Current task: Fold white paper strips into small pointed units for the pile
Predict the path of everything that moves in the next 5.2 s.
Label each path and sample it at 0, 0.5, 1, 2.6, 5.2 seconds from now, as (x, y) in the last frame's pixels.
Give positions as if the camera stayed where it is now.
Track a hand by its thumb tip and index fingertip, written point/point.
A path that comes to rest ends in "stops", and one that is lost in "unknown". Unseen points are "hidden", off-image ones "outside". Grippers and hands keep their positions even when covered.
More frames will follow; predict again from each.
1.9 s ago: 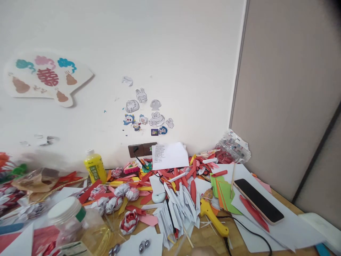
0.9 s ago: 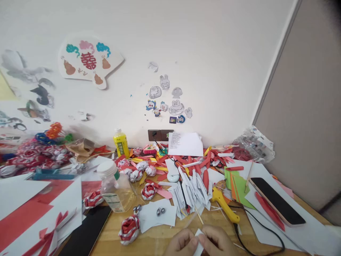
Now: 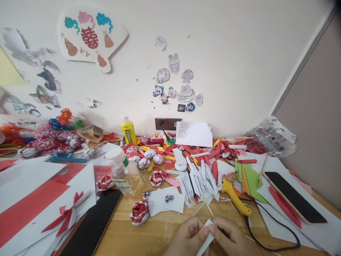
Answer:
white folded paper strip: (206, 239) (209, 240) (199, 255) (199, 255) (205, 217)
small cluster of silver beads: (146, 194) (146, 194) hidden (167, 202) (169, 201)
left hand: (208, 226)/(205, 238) (215, 233)/(212, 252) (154, 205)/(156, 209) (163, 206)/(164, 208) unknown
right hand: (207, 225)/(215, 244) (208, 225)/(218, 242) (180, 197)/(173, 199) (173, 199)/(172, 196) (208, 212)/(206, 209)

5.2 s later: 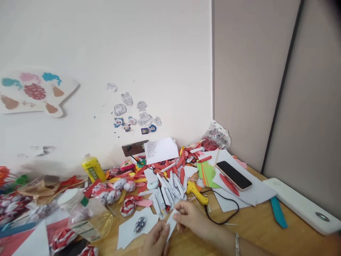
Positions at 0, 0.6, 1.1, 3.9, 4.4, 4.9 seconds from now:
white folded paper strip: (171, 225) (174, 234) (174, 237) (176, 238) (174, 229) (175, 241)
right hand: (173, 218)/(173, 217) (176, 213)/(181, 221) (175, 219)/(177, 221) (172, 224)/(179, 232) (172, 221)/(177, 226) (178, 227)/(181, 233)

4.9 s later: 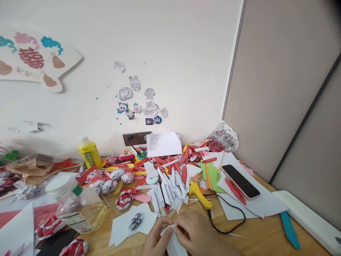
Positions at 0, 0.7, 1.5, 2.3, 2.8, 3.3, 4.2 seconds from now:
white folded paper strip: (174, 243) (182, 250) (184, 248) (185, 248) (186, 244) (174, 208) (172, 206)
left hand: (173, 223)/(171, 233) (172, 218)/(172, 224) (171, 218)/(172, 229) (176, 223)/(175, 228) (177, 224)/(174, 235) (170, 218)/(168, 231) (176, 221)/(174, 236)
right hand: (178, 228)/(181, 235) (176, 228)/(167, 226) (178, 224)/(178, 230) (177, 226)/(177, 232) (179, 224)/(179, 230) unknown

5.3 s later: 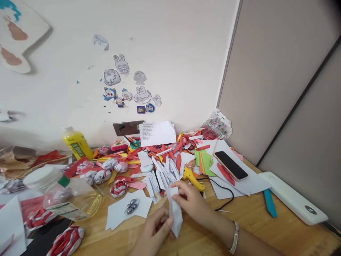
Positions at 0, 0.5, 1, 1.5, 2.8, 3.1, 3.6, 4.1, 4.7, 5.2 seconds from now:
white folded paper strip: (175, 211) (175, 228) (177, 223) (177, 221) (178, 223) (172, 215) (166, 193) (165, 194) (165, 196) (170, 198)
right hand: (175, 197)/(170, 191) (172, 212)/(167, 206) (170, 210)/(167, 214) (171, 207)/(168, 207) (172, 206)/(171, 212) (170, 205)/(170, 210) (167, 210)/(169, 217) (170, 206)/(170, 207) (172, 209)/(169, 208) (180, 187)/(178, 181)

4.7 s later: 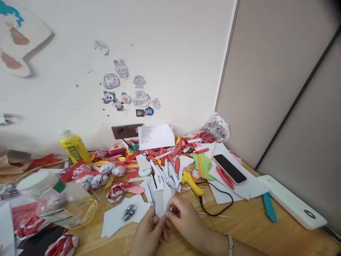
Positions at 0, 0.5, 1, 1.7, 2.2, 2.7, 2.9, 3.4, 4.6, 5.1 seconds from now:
white folded paper strip: (163, 201) (168, 203) (167, 203) (167, 207) (166, 208) (168, 215) (168, 213) (169, 219) (170, 221) (176, 219)
left hand: (171, 211)/(165, 220) (167, 212)/(163, 221) (160, 205)/(159, 214) (156, 206)/(159, 201) (156, 205)/(160, 202) (161, 207)/(163, 217) (163, 209)/(163, 214) (167, 212)/(165, 220) unknown
right hand: (170, 214)/(168, 214) (179, 192)/(176, 185) (175, 192)/(173, 197) (176, 198)/(170, 196) (175, 199)/(165, 198) (176, 204)/(167, 207) (176, 207)/(165, 202) (171, 210)/(177, 218) (175, 211)/(178, 215) (177, 200)/(181, 206)

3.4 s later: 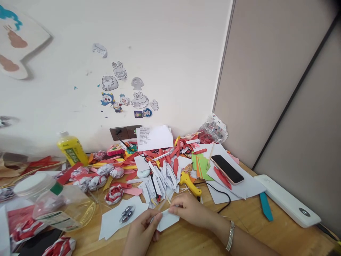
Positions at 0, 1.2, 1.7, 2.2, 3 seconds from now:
white folded paper strip: (167, 220) (169, 222) (174, 220) (161, 210) (161, 209)
right hand: (169, 211)/(175, 219) (173, 211)/(176, 216) (176, 201)/(179, 206) (166, 218)/(163, 202) (169, 205)/(165, 202)

